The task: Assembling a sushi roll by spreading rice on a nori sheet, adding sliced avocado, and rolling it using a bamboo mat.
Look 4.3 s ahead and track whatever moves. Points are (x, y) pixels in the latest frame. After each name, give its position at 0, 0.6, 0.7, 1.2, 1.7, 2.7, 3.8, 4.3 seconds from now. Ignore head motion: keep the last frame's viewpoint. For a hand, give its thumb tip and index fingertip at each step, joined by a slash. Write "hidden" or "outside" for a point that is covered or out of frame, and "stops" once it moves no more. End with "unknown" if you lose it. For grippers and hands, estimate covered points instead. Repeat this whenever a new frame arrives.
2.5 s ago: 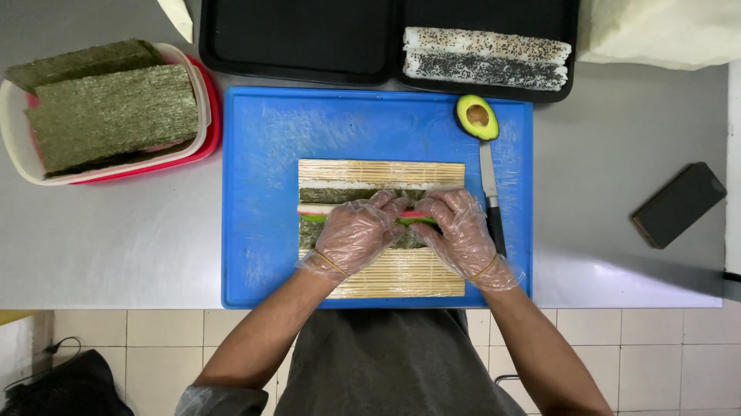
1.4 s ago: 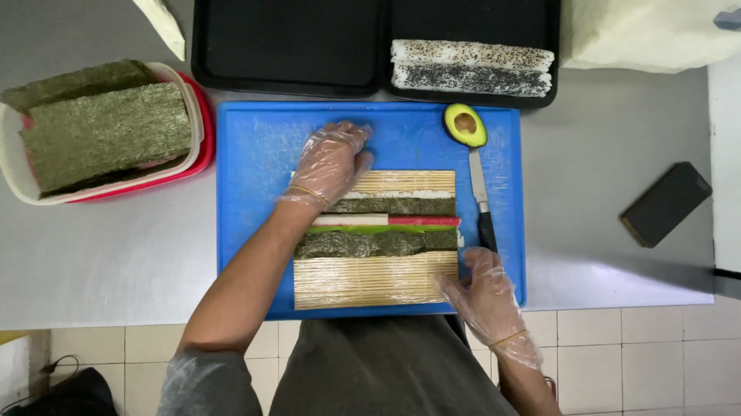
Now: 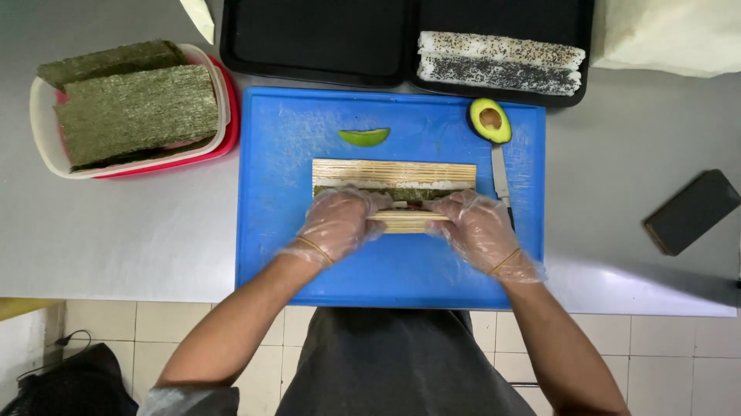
bamboo rolling mat: (394, 199) (395, 188) (396, 191) (391, 244) (388, 244) (439, 187) (407, 173) (420, 147)
inside-out sushi roll: (396, 198) (398, 184) (399, 185) (397, 242) (390, 241) (441, 168) (408, 169) (419, 148)
left hand: (383, 223)/(390, 204) (384, 222)/(375, 184) (380, 215)/(372, 188) (378, 257)/(368, 244) (410, 271)/(389, 240) (409, 200)/(398, 192) (374, 178)/(370, 166) (384, 139)/(385, 130)
right hand: (430, 221)/(430, 208) (432, 216)/(433, 187) (433, 218)/(439, 189) (421, 271)/(433, 248) (404, 262)/(415, 246) (466, 190)/(434, 182) (438, 164)/(437, 162) (455, 145)/(455, 142)

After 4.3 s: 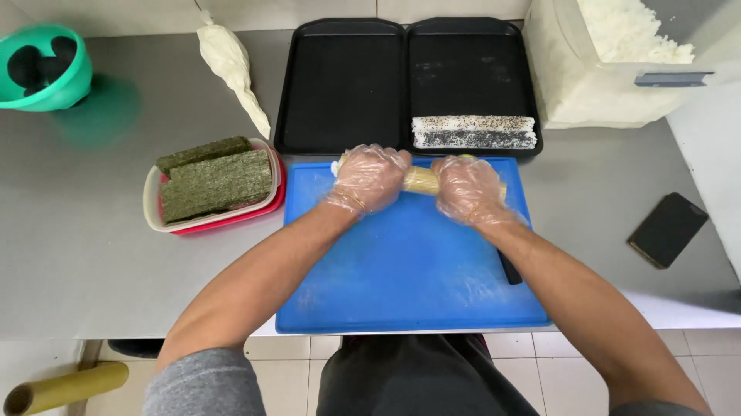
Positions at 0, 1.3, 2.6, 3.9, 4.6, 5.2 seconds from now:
bamboo rolling mat: (420, 180) (399, 171) (418, 242) (450, 210) (395, 197) (406, 222)
inside-out sushi roll: (419, 180) (399, 172) (420, 238) (462, 187) (398, 215) (414, 285)
left hand: (393, 176)/(393, 171) (407, 176)/(409, 177) (440, 266)/(430, 232) (440, 264)/(438, 257) (384, 233)/(377, 220) (388, 299)/(374, 270)
right hand: (446, 177)/(446, 175) (418, 177)/(423, 176) (425, 264)/(425, 231) (431, 219)/(412, 199) (400, 206)/(405, 173) (452, 297)/(444, 274)

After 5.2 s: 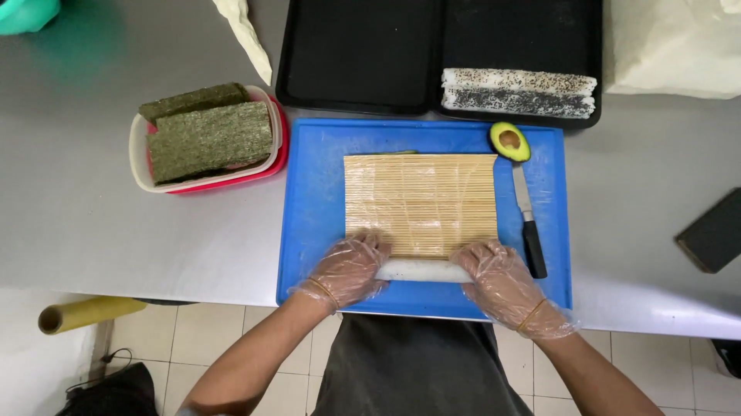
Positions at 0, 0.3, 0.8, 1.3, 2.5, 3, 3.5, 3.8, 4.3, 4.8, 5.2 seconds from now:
bamboo rolling mat: (420, 206) (420, 206) (420, 206) (427, 215) (417, 215) (440, 199) (435, 209) (438, 222) (444, 217) stops
inside-out sushi roll: (423, 270) (426, 272) (420, 215) (424, 218) (428, 242) (453, 189) (444, 210) (443, 218) stops
black-handled knife: (528, 217) (528, 217) (540, 203) (552, 211) (575, 198) stops
sesame shaker with blue lid: hidden hidden hidden hidden outside outside outside (688, 89) (475, 270) (478, 256) (472, 263)
left hand: (393, 285)/(380, 251) (387, 283)/(384, 258) (383, 187)/(380, 207) (442, 247)/(420, 208) (424, 267)/(423, 223) (455, 221)/(425, 183) (415, 221)/(408, 207) (430, 284)/(412, 240) (422, 303)/(406, 245) (423, 301)/(408, 245) (427, 293)/(407, 245)
right hand: (461, 285)/(456, 260) (469, 287)/(460, 265) (465, 183)/(464, 193) (533, 229)/(550, 220) (477, 207)/(488, 178) outside unknown

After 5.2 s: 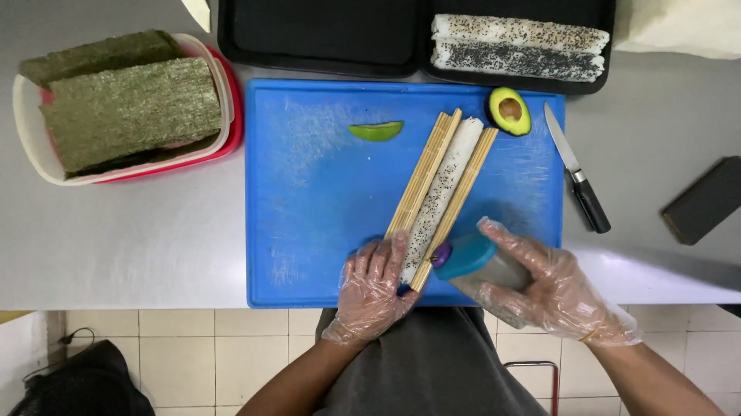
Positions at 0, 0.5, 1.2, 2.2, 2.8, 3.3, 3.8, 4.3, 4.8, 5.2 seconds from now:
bamboo rolling mat: (438, 200) (436, 201) (433, 204) (417, 196) (432, 205) (414, 239) (424, 241) (430, 232) (422, 190) (422, 190)
inside-out sushi roll: (440, 201) (440, 202) (436, 204) (421, 202) (436, 224) (418, 217) (436, 221) (432, 217) (465, 157) outside
sesame shaker with blue lid: (484, 272) (530, 220) (550, 193) hidden hidden hidden hidden hidden hidden hidden
left hand: (419, 282)/(398, 234) (418, 281)/(397, 234) (417, 284)/(395, 236) (399, 203)/(395, 180) (358, 228)/(358, 197) (382, 176)/(389, 170) (367, 175)/(360, 149) (382, 219)/(364, 155) (417, 166)/(431, 147) (476, 11)/outside
right hand: (486, 286)/(495, 221) (528, 240)/(545, 172) (558, 207)/(598, 137) unknown

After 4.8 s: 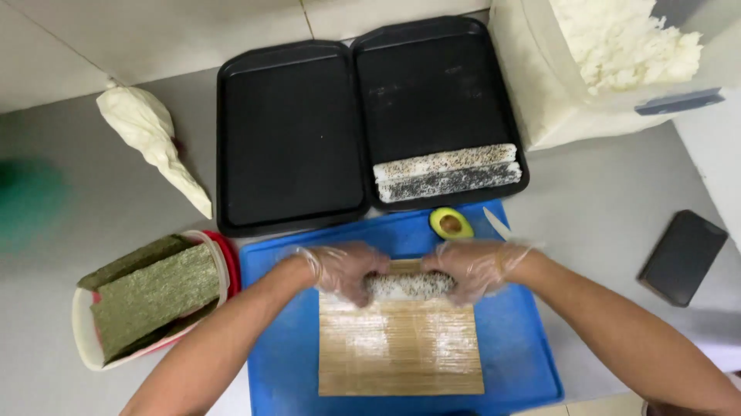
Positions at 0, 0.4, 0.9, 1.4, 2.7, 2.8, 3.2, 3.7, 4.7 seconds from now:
inside-out sushi roll: (409, 285) (433, 145) (441, 147) stops
nori sheet: (155, 299) (155, 299) (155, 299) (155, 299) (155, 299) (155, 299) (155, 299) (155, 299) (177, 286)
left hand: (370, 302)/(385, 278) (401, 164)/(417, 144) (355, 136)/(345, 112) (361, 253)/(351, 178) (370, 221)/(361, 178) (369, 222)/(362, 183) (367, 222)/(368, 197) (362, 230)/(364, 204) (183, 266)/(173, 276)
right hand: (450, 300)/(425, 271) (466, 153)/(454, 133) (539, 139)/(587, 136) (538, 146)/(583, 136) (500, 190)/(539, 172) (494, 192)/(533, 177) (513, 176)/(524, 177) (502, 187)/(510, 184) (394, 345)/(402, 297)

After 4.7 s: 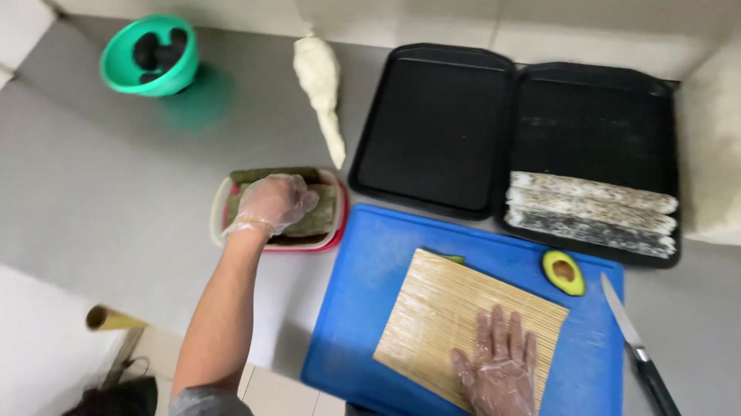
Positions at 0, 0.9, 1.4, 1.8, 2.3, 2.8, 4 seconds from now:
nori sheet: (289, 210) (287, 211) (286, 215) (359, 273) (449, 350) (456, 354) (438, 342)
left hand: (317, 195)/(302, 200) (297, 217)/(287, 191) (283, 202)/(284, 193) (336, 260)/(346, 262) (395, 311)/(398, 297) (424, 354)/(415, 334) (485, 369)/(477, 318)
right hand: (455, 353)/(483, 313) (456, 354)/(481, 318) (456, 358)/(479, 322) (450, 384)/(468, 335) (507, 355)/(516, 341) (501, 360)/(501, 352) (501, 351)/(498, 339)

